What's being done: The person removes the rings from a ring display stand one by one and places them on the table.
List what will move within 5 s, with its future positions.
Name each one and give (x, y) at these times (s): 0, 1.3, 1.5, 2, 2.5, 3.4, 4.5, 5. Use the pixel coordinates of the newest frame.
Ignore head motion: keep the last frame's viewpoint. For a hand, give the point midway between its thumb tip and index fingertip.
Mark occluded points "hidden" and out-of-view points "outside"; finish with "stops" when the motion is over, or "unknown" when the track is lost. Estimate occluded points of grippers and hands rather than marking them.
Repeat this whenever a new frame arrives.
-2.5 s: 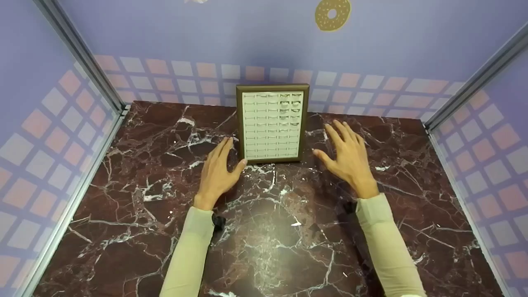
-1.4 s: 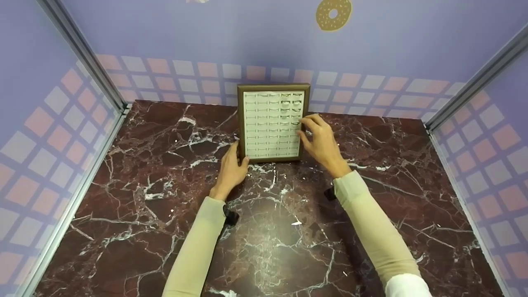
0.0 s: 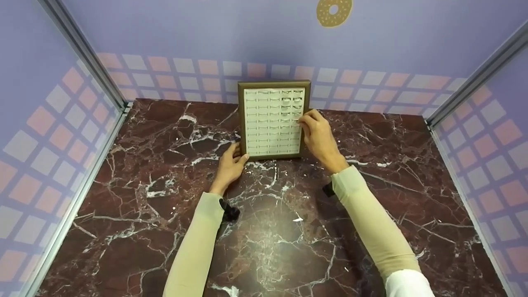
small silver ring: (298, 120) (315, 151) (314, 157) (313, 161) stops
right hand: (297, 119) (312, 147) (313, 153) (312, 157) (311, 145) (298, 116) (295, 112) (299, 114)

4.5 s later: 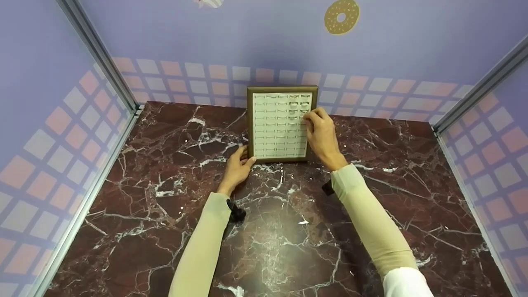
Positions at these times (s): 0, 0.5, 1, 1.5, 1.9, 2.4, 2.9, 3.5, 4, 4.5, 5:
thin silver ring: (304, 118) (308, 119) (315, 127) (325, 138) (328, 149) (327, 159) stops
right hand: (302, 116) (306, 118) (314, 125) (323, 136) (328, 147) (326, 156) (325, 160) (323, 145) (308, 115) (301, 109) (303, 111)

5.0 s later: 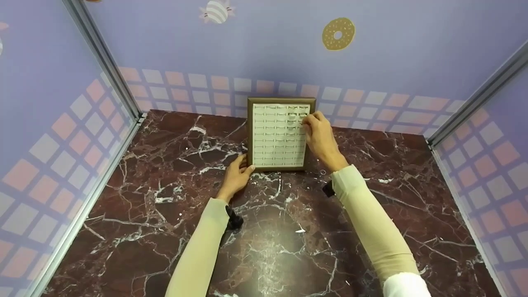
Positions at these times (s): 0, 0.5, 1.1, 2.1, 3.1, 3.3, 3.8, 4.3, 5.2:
silver band ring: (303, 122) (305, 125) (316, 138) (331, 157) (331, 172) stops
right hand: (302, 122) (304, 124) (317, 138) (329, 160) (330, 171) (330, 171) (328, 165) (319, 139) (302, 114)

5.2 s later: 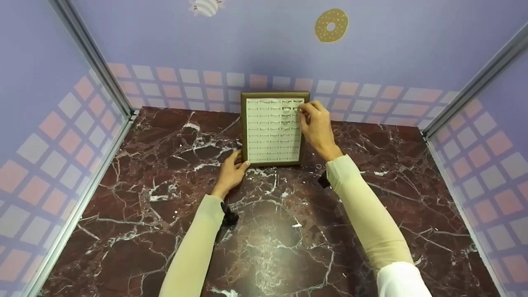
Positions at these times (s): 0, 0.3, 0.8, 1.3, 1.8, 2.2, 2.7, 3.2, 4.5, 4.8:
wide silver ring: (298, 109) (297, 109) (298, 108) (299, 108) (300, 108) (303, 110) (309, 131) (310, 147) (313, 173) (313, 173)
right hand: (296, 108) (294, 107) (296, 106) (297, 107) (298, 107) (303, 110) (307, 127) (309, 145) (313, 171) (313, 172)

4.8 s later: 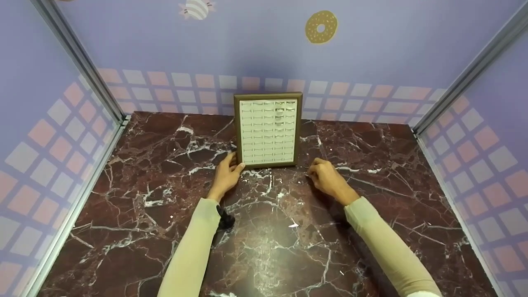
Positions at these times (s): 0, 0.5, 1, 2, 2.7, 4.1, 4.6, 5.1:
decorated silver ring: (290, 102) (290, 102) (290, 102) (291, 102) (292, 101) (312, 132) (314, 148) (314, 164)
right hand: (307, 172) (305, 170) (302, 151) (289, 101) (290, 102) (311, 130) (313, 148) (313, 162)

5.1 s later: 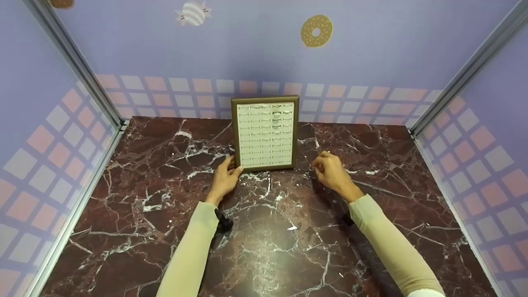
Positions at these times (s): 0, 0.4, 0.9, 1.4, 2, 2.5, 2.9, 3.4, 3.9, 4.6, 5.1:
decorated silver ring: (312, 167) (313, 173) stops
silver band ring: (276, 126) (276, 126) (276, 126) (276, 126) (276, 126) (276, 126) (276, 126) (276, 127) (277, 125) (289, 132) (299, 142)
right hand: (311, 164) (312, 171) (311, 172) (311, 173) (305, 156) (292, 139) (281, 128) (274, 125) (276, 124) (287, 131) (299, 140)

